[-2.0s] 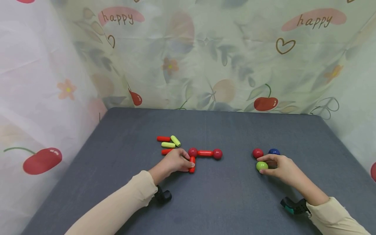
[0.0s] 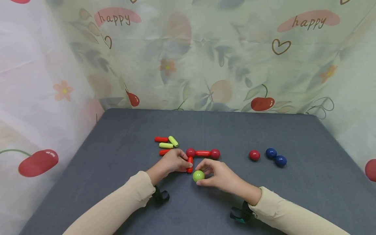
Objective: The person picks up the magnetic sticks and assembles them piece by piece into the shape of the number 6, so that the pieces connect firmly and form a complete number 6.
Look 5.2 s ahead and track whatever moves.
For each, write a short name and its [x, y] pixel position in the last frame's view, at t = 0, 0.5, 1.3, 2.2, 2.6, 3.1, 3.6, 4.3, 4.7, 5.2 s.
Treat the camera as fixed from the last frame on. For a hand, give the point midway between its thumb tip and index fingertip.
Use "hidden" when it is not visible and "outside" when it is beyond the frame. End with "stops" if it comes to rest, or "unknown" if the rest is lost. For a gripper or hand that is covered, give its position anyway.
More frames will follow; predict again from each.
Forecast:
light green magnetic ball: [199, 176] [191, 177] stops
red magnetic stick: [164, 152] [164, 152] [164, 152] [164, 152] [164, 152] [168, 152] [169, 152] [173, 158] [173, 178] [183, 195]
left hand: [190, 161] [189, 161] [189, 160] [188, 159] [169, 137] [169, 148] [172, 151] [177, 155] [179, 172] [186, 188]
right hand: [196, 175] [190, 175] stops

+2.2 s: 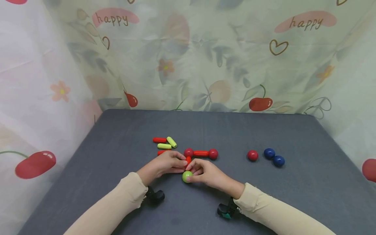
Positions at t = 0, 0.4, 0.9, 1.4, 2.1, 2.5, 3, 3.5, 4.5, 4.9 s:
red magnetic stick: [162, 153] [162, 153] [166, 153] [167, 153] [171, 159] [172, 179] [182, 196] [186, 193] stops
left hand: [187, 160] [168, 137] [167, 149] [171, 152] [176, 155] [178, 172] [184, 189] [188, 187] stops

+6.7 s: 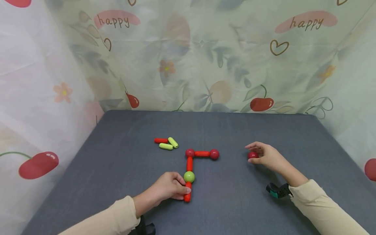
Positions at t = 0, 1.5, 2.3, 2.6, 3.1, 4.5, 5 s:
red magnetic ball: [253, 156] [230, 166] [204, 191] [196, 201] [190, 208] stops
right hand: [244, 153] [224, 162] [200, 188] [193, 196] [188, 204] [186, 204] [185, 202]

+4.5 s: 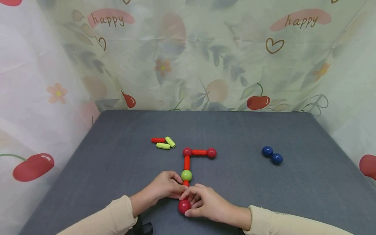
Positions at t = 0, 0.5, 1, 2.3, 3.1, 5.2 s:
yellow-green magnetic stick: [163, 146] [163, 146] [163, 146] [164, 147] [164, 149] [203, 173]
left hand: [186, 184] [186, 184] [184, 181] [163, 145] [164, 148] [200, 171]

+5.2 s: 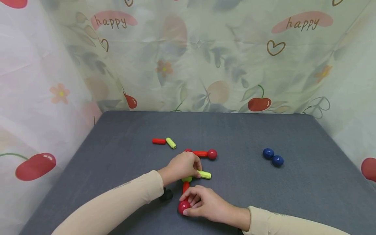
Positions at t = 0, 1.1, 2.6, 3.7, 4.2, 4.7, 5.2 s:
left hand: [200, 173] [189, 168] stops

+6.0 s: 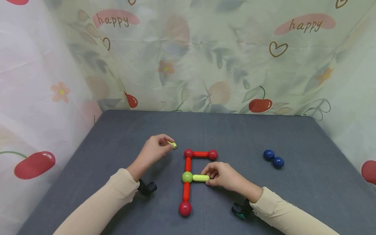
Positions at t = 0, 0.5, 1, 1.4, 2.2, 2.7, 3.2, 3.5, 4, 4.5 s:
red magnetic stick: [160, 141] [160, 141] [160, 142] [158, 145] [199, 168] [210, 199] [210, 205] stops
left hand: [174, 144] [159, 139] [161, 142] [159, 145] [199, 168] [211, 198] [210, 204] [210, 203] [204, 177] [191, 165]

